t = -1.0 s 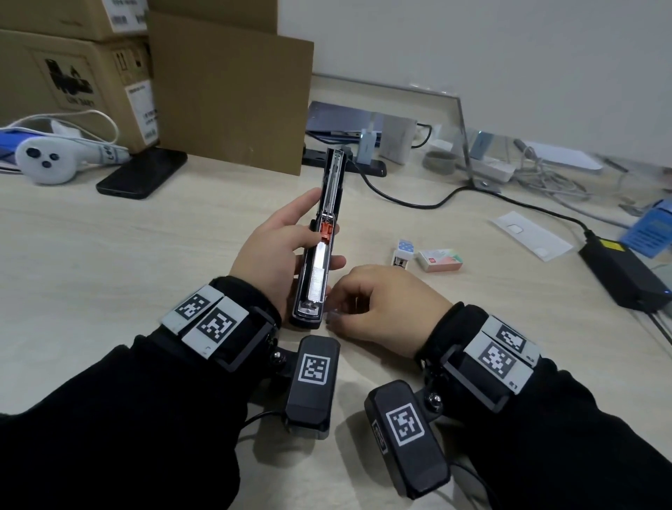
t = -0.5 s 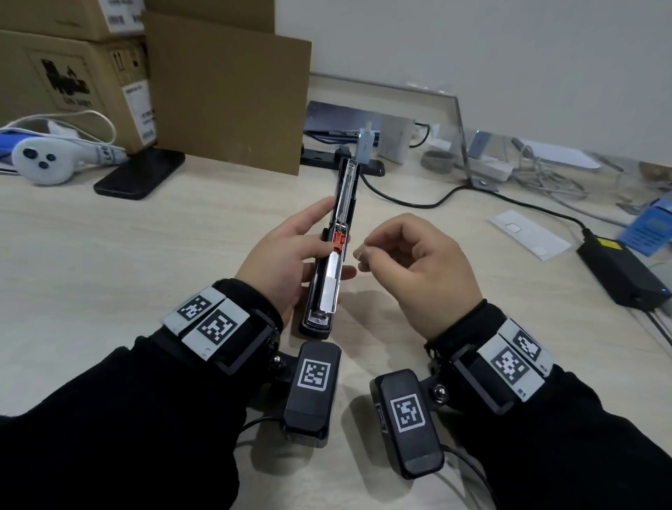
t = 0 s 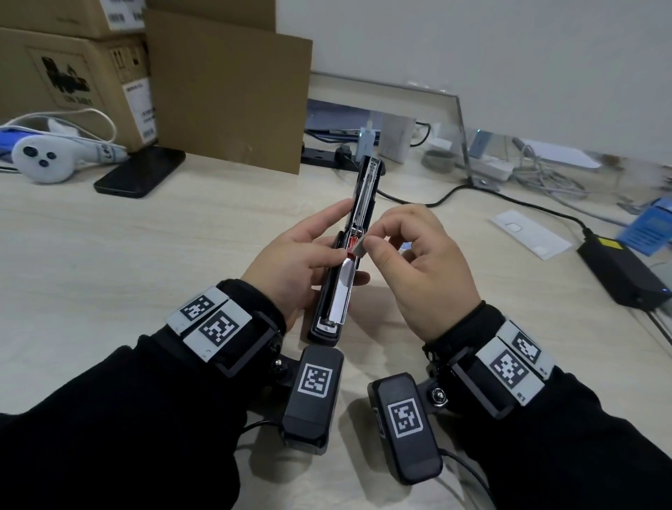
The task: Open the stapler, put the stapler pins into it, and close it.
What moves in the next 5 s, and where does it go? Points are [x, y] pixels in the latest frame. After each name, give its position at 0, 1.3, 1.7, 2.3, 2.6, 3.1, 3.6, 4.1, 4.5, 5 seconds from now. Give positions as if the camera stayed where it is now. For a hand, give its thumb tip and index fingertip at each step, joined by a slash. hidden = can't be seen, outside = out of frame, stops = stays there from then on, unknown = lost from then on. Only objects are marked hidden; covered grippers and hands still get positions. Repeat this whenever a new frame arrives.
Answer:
black stapler: [348, 250] [363, 252] [382, 263] [396, 253] [376, 257] [362, 262] [360, 264] [355, 266] [352, 273] [347, 273]
left hand: [344, 257]/[360, 205] [355, 273]/[365, 210] [367, 303]/[380, 208] [367, 286]/[383, 254] [372, 279]/[385, 251] [360, 270]/[382, 265] [362, 266]/[375, 268] [348, 244]/[366, 266] [355, 237]/[382, 253] [356, 261]/[380, 228]
right hand: [368, 243]/[366, 249] [404, 214]/[393, 216] [430, 204]/[410, 193] [433, 209]/[430, 179] [392, 238]/[389, 196] [381, 252]/[376, 210] [376, 256]/[367, 216] [376, 257]/[369, 219] [376, 268]/[354, 238] [374, 268]/[350, 235]

